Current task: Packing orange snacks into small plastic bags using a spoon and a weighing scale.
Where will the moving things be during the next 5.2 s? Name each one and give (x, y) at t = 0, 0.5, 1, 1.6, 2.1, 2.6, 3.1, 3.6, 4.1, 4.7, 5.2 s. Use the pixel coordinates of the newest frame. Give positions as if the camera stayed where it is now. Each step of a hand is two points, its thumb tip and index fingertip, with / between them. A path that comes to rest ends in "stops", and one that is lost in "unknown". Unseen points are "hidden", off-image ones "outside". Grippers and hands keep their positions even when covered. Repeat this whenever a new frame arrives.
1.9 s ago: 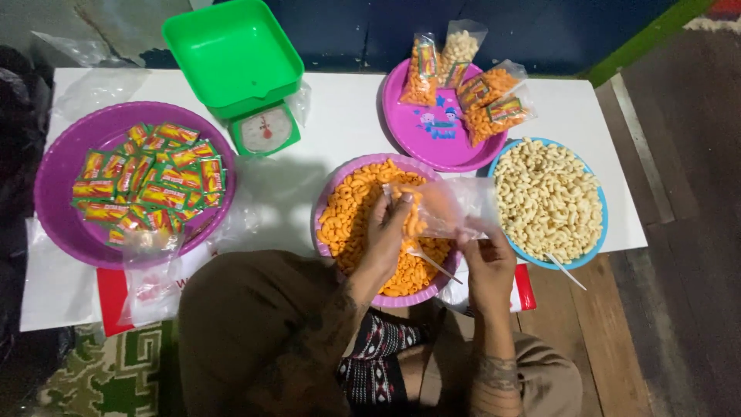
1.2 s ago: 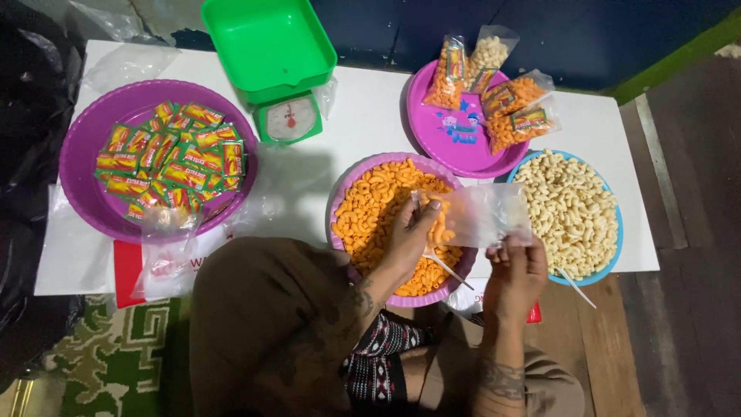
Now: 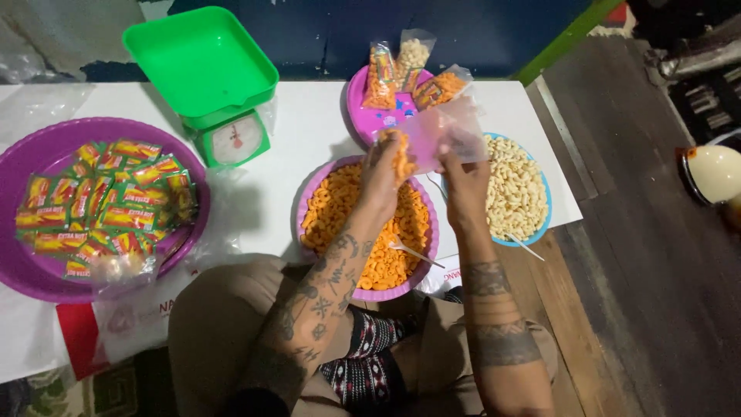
clear plastic bag partly filled with orange snacks: (435, 139) (431, 142) (442, 166) (428, 186) (431, 187) (409, 170) (435, 195) (432, 194) (422, 189) (435, 190) (439, 192)
left hand: (397, 133)/(400, 135) (383, 133)/(396, 139) (412, 151)/(406, 148) (414, 152)/(401, 166) (404, 147)/(395, 167) (374, 137)/(374, 141) (415, 168)/(412, 170) (401, 160)/(401, 167) (394, 154)/(390, 157) (437, 197)/(430, 181) (433, 197)/(437, 191)
right hand: (440, 147)/(450, 134) (489, 149)/(513, 125) (500, 175)/(496, 168) (467, 170)/(463, 175) (471, 173)/(469, 172) (506, 180)/(500, 177) (465, 173)/(461, 179) (470, 178)/(470, 188) (441, 191)/(443, 193) (437, 191)/(432, 196) (457, 189)/(445, 203)

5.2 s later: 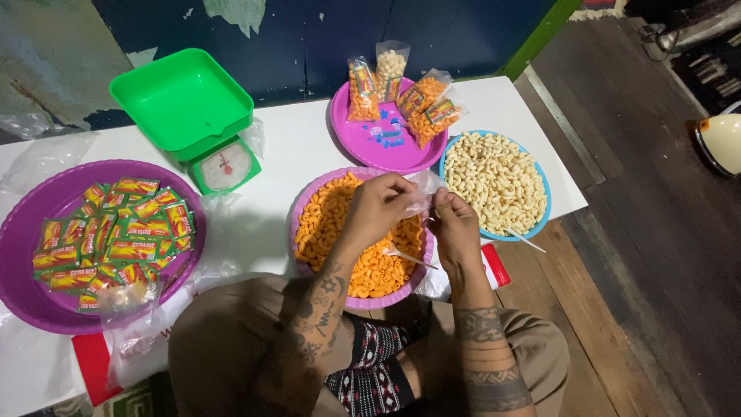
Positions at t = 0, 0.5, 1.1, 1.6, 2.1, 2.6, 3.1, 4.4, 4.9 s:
clear plastic bag partly filled with orange snacks: (421, 195) (410, 202) (418, 196) (423, 205) (377, 163) (384, 171) (387, 182) (410, 201) (372, 176)
white plastic spoon: (409, 257) (409, 257) (409, 257) (409, 257) (409, 257) (411, 262) (422, 260) (437, 220) (437, 230)
left hand: (415, 200)/(418, 194) (411, 191)/(399, 186) (439, 241)/(414, 156) (418, 234)/(418, 179) (407, 199)/(385, 181) (393, 206)/(387, 189) (395, 203)/(381, 190) (408, 234)/(409, 195) (381, 179)/(380, 177)
right hand: (440, 189)/(431, 205) (424, 188)/(427, 197) (449, 185)/(453, 192) (455, 189)/(460, 188) (464, 254)/(461, 241) (422, 258)/(406, 254) (449, 259)/(429, 257) (429, 220)/(422, 216) (465, 224)/(450, 235)

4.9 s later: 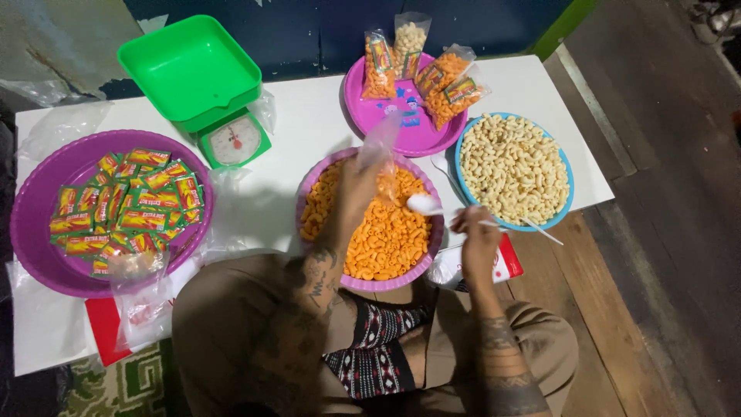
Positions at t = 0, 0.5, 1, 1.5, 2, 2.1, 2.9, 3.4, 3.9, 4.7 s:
clear plastic bag partly filled with orange snacks: (381, 153) (376, 150) (379, 152) (385, 155) (387, 156) (389, 157) (413, 177) (409, 174) (395, 168) (404, 170)
white plastic spoon: (446, 212) (433, 224) (421, 218) (433, 217) (428, 226) (431, 225) (499, 190) (499, 196) (443, 229) (441, 229)
left hand: (389, 156)/(389, 154) (391, 162)/(390, 161) (392, 166)/(386, 167) (400, 165)/(396, 159) (402, 169)/(397, 165) (404, 170)/(400, 164) (412, 196)/(405, 174) (416, 191)/(408, 175) (405, 176)/(394, 168) (402, 181)/(398, 172)
right hand: (477, 207)/(460, 218) (447, 226)/(437, 233) (424, 232)/(418, 221) (448, 227)/(441, 217) (446, 227)/(434, 222) (452, 227)/(439, 222) (536, 189)/(516, 192) (518, 204)/(501, 201) (460, 229)/(450, 228) (464, 231)/(452, 229)

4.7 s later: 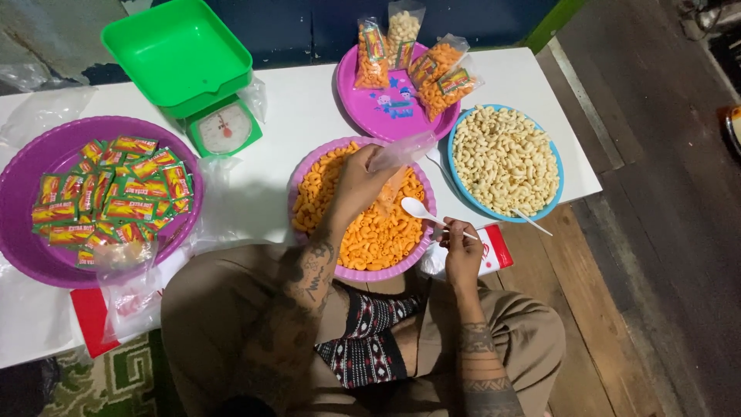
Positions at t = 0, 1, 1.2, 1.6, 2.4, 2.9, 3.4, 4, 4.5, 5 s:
clear plastic bag partly filled with orange snacks: (399, 160) (403, 162) (402, 163) (400, 165) (421, 171) (379, 156) (384, 158) (331, 139) (307, 141) (305, 139)
white plastic spoon: (435, 220) (434, 228) (431, 228) (440, 225) (435, 186) (445, 212) (430, 203) (429, 212) (343, 205) (360, 196)
left hand: (398, 171)/(393, 162) (403, 172)/(396, 163) (403, 173)/(397, 165) (402, 173)/(398, 162) (416, 193)/(416, 169) (372, 159)/(382, 164) (379, 153)/(387, 165) (326, 129)/(333, 137) (297, 123)/(303, 132) (286, 122)/(297, 131)
right hand: (458, 222)/(446, 220) (453, 223)/(439, 227) (454, 223)/(440, 227) (473, 221)/(455, 227) (439, 197)/(440, 201) (464, 210)/(454, 217) (430, 219)/(428, 205) (447, 214)/(434, 210) (347, 198)/(343, 200) (366, 190)/(353, 189)

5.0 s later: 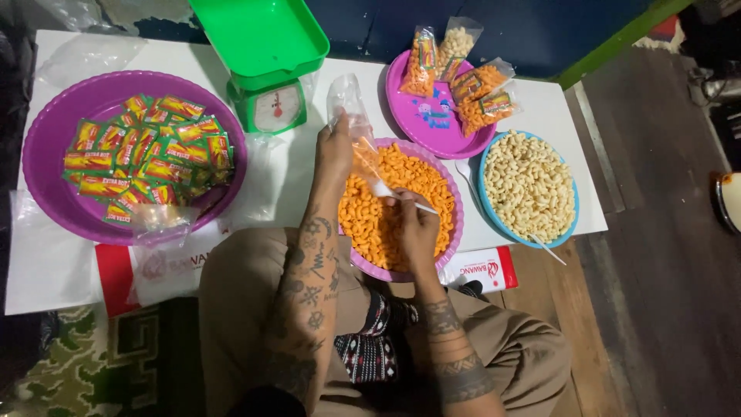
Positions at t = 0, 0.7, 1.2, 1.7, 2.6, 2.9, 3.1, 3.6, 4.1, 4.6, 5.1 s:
clear plastic bag partly filled with orange snacks: (355, 133) (349, 116) (362, 123) (386, 131) (444, 180) (446, 184) (445, 186) (437, 190) (435, 192) (439, 191) (431, 196)
white plastic spoon: (401, 198) (364, 218) (411, 213) (457, 206) (457, 222) (461, 220) (477, 225) (495, 229) (490, 223) (501, 206) (495, 194)
left hand: (344, 114)/(346, 124) (342, 105)/(344, 101) (354, 112)/(356, 111) (389, 120)/(393, 132) (436, 183)/(442, 177) (443, 191)/(442, 182) (441, 199)/(437, 184) (434, 208)/(433, 184) (432, 213)/(437, 186) (446, 213)/(452, 184) (446, 209)/(456, 178)
right hand: (408, 193)/(395, 190) (367, 212)/(356, 214) (421, 209)/(410, 212) (478, 203)/(461, 207) (462, 225)/(457, 215) (468, 225)/(465, 213) (486, 229)/(482, 218) (507, 236)/(502, 227) (505, 224)/(494, 217) (525, 204)/(515, 205) (522, 192)/(505, 190)

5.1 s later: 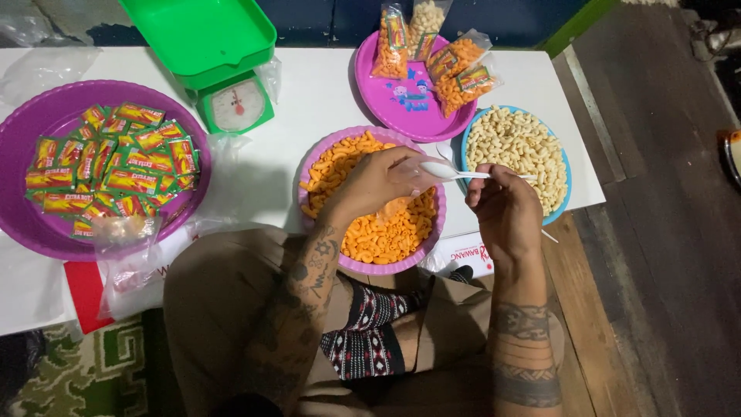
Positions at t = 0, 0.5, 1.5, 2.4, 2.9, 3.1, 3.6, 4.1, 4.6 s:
clear plastic bag partly filled with orange snacks: (405, 183) (403, 189) (489, 275) (487, 261) (487, 233) (478, 240) (490, 316) (545, 333) (508, 258)
white plastic spoon: (470, 175) (477, 180) (553, 331) (557, 265) (541, 234) (528, 241) (536, 325) (605, 346) (552, 254)
left hand: (421, 195)/(429, 162) (417, 168)/(427, 167) (501, 244)/(508, 256) (499, 238)/(508, 236) (494, 212)/(504, 214) (486, 214)/(501, 215) (509, 293)/(508, 279) (568, 313)/(570, 309) (534, 234)/(538, 233)
right hand: (497, 171)/(480, 170) (509, 184)/(492, 181) (575, 342)/(562, 329) (585, 275)/(569, 267) (564, 241)/(552, 235) (546, 250)/(539, 244) (556, 336)/(548, 326) (622, 359)/(613, 344) (567, 260)/(560, 252)

